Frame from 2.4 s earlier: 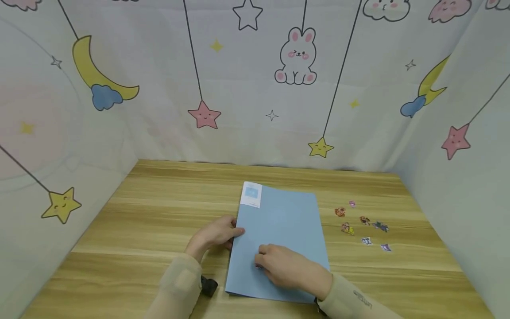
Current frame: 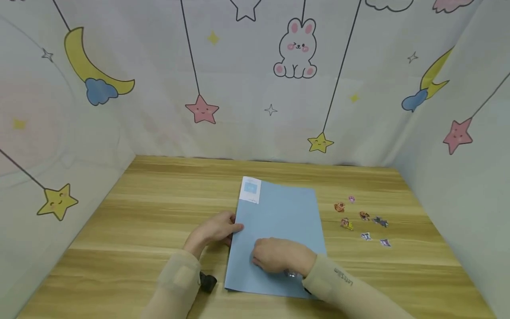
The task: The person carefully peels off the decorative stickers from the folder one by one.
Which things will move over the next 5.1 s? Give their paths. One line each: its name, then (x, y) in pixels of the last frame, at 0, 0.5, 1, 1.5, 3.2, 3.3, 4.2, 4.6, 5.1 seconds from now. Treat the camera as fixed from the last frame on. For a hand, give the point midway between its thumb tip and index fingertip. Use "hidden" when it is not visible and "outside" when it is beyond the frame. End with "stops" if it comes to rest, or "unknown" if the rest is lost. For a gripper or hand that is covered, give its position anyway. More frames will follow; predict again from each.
small pink-purple cartoon sticker: hidden hidden hidden hidden hidden hidden (309, 235) (342, 238) (346, 239)
right hand: (252, 260) (252, 262) (252, 260) (249, 260) (259, 253) (261, 252) (305, 234) (335, 235) (349, 236)

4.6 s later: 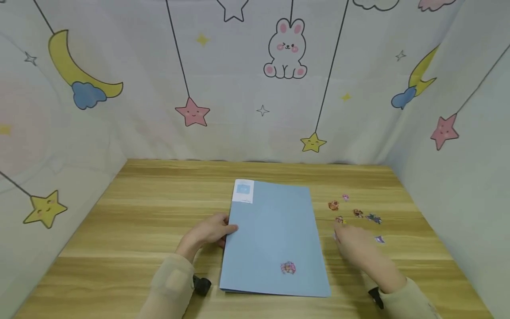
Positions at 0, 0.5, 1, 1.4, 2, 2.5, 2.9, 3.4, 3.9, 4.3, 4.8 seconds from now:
small pink-purple cartoon sticker: (335, 236) (340, 237) (343, 238) stops
right hand: (329, 233) (343, 234) (335, 234) (340, 233) (341, 234) (331, 238) (291, 257) (280, 267) (276, 267) stops

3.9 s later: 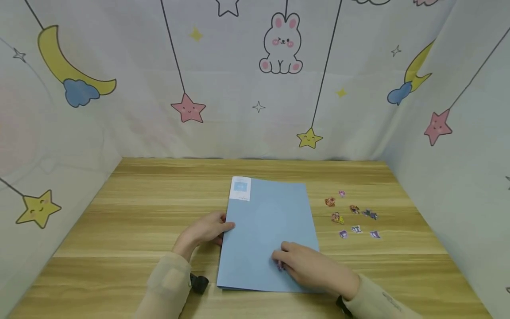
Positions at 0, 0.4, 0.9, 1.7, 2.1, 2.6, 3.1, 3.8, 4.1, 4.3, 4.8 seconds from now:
round pink cartoon sticker: (284, 266) (283, 266) (284, 266) (288, 263) (289, 253) (316, 233) (338, 219) (381, 204) (378, 197) (369, 200) (361, 200)
right hand: (273, 263) (271, 260) (274, 260) (278, 256) (283, 246) (310, 225) (332, 212) (373, 197) (370, 193) (363, 194) (354, 197)

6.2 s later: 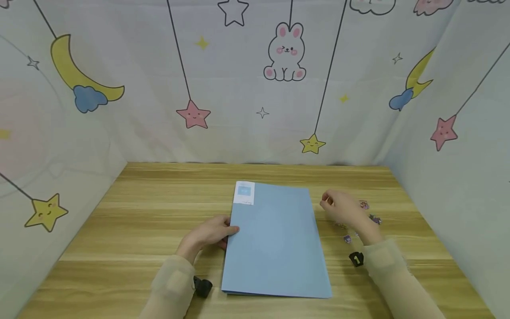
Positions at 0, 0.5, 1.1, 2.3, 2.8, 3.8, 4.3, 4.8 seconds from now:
light blue folder: (274, 238) (276, 234) (265, 211) (278, 178) (276, 184) (264, 217) (268, 226) (265, 231)
left hand: (234, 229) (235, 222) (230, 194) (219, 185) (227, 187) (222, 193) (227, 204) (226, 208)
right hand: (316, 202) (307, 209) (285, 206) (299, 203) (308, 203) (304, 212) (303, 224) (300, 229)

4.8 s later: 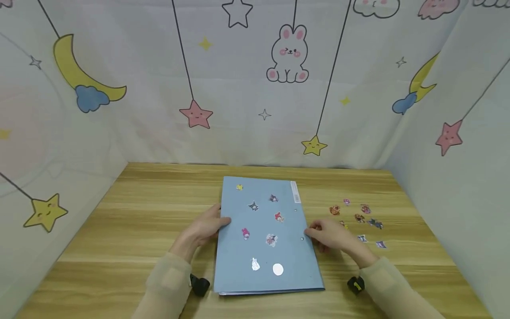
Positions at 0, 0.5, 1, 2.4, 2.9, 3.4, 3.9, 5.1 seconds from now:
light blue folder: (266, 233) (267, 237) (269, 239) (269, 248) stops
small yellow sticker: (240, 187) (240, 187) (240, 187) (245, 202) (245, 202) (246, 202) (245, 201) (253, 196)
left hand: (227, 210) (229, 216) (228, 217) (230, 225) stops
right hand: (302, 232) (294, 216) (264, 194) (243, 200) (242, 201) (242, 201) (240, 202) (248, 193)

